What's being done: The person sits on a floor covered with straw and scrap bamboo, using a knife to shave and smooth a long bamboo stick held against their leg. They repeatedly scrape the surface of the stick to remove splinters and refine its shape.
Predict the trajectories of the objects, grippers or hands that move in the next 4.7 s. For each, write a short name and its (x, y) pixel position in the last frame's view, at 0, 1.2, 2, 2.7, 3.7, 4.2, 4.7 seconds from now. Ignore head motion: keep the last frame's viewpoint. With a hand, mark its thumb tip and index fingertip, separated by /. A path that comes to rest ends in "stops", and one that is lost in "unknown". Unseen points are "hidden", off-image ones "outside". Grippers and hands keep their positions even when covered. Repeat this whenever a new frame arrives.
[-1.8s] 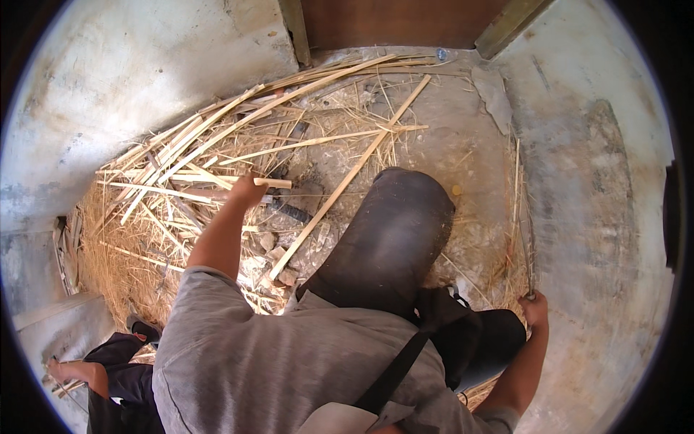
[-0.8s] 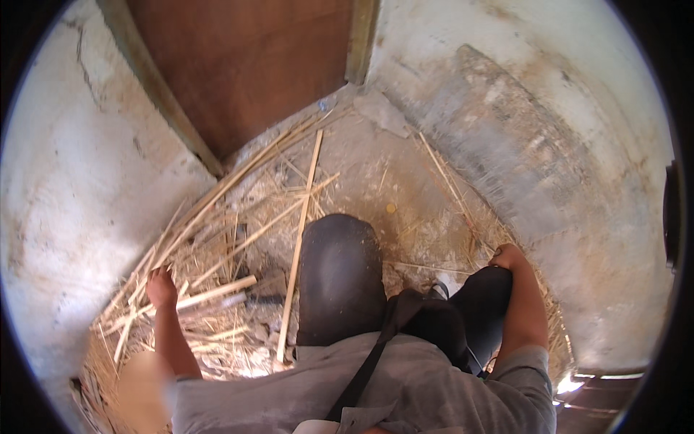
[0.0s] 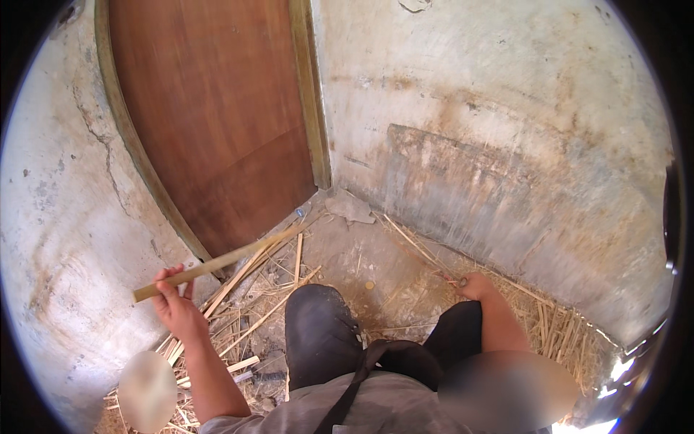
long flat bamboo stick: (220, 261) (329, 318) (356, 320) (362, 275) (362, 284) stops
long-bladed knife: (447, 276) (383, 283) (373, 256) (376, 257) (388, 284) (377, 270) (395, 263)
left hand: (160, 284)/(165, 272) (248, 316)/(252, 316) (286, 337)/(284, 330) (299, 321)/(287, 325) (313, 330)/(296, 339) stops
right hand: (454, 293)/(461, 282) (380, 296)/(383, 291) (404, 269)/(409, 260) (406, 280)/(413, 271) (393, 300)/(399, 291) (395, 293)/(398, 286) (402, 285)/(406, 278)

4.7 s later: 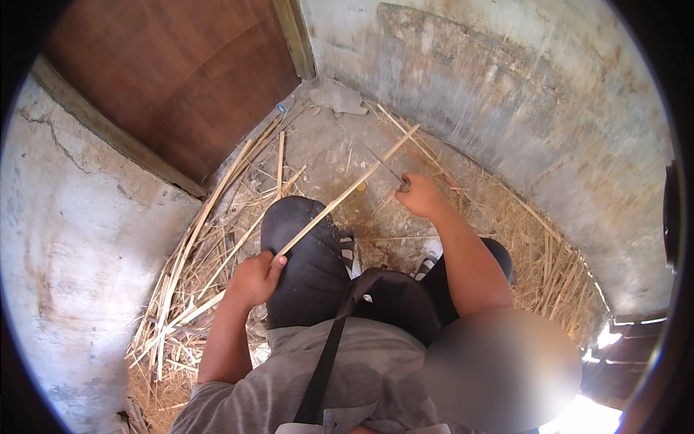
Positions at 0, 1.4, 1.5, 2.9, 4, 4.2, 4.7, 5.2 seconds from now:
long-bladed knife: (385, 166) (322, 216) (325, 213) (401, 158) (394, 183) (405, 175) (398, 183) (324, 212)
right hand: (393, 195)/(398, 185) (368, 228)/(373, 209) (367, 225)/(372, 206) (401, 193)/(413, 183) (390, 204)/(400, 191) (399, 196)/(410, 183) (391, 201)/(402, 187) (371, 228)/(375, 210)

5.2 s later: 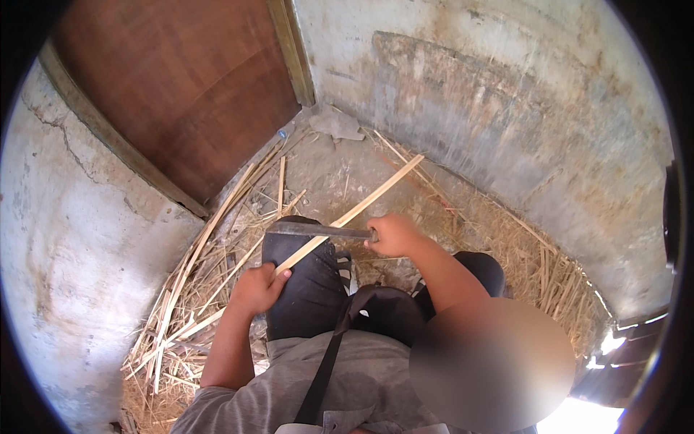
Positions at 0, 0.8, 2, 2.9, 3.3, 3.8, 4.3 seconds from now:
long-bladed knife: (324, 231) (396, 183) (400, 191) (324, 234) (373, 215) (387, 197) (371, 205)
right hand: (368, 246)/(372, 230) (390, 214)/(403, 204) (393, 214)/(405, 206) (371, 254)/(374, 234) (379, 238)/(386, 220) (389, 224)/(398, 209) (381, 235)/(386, 219)

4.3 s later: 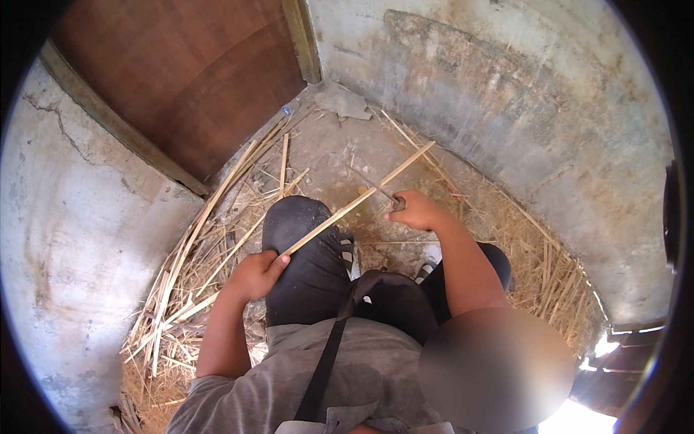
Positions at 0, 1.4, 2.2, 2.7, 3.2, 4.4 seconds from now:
long-bladed knife: (376, 187) (388, 182) (381, 197) (400, 179) (343, 194) (380, 189)
right hand: (386, 219)/(392, 202) (394, 212)/(403, 193) (385, 222)/(390, 204) (399, 206)/(409, 189) (378, 229)/(381, 212) (388, 218)/(393, 199)

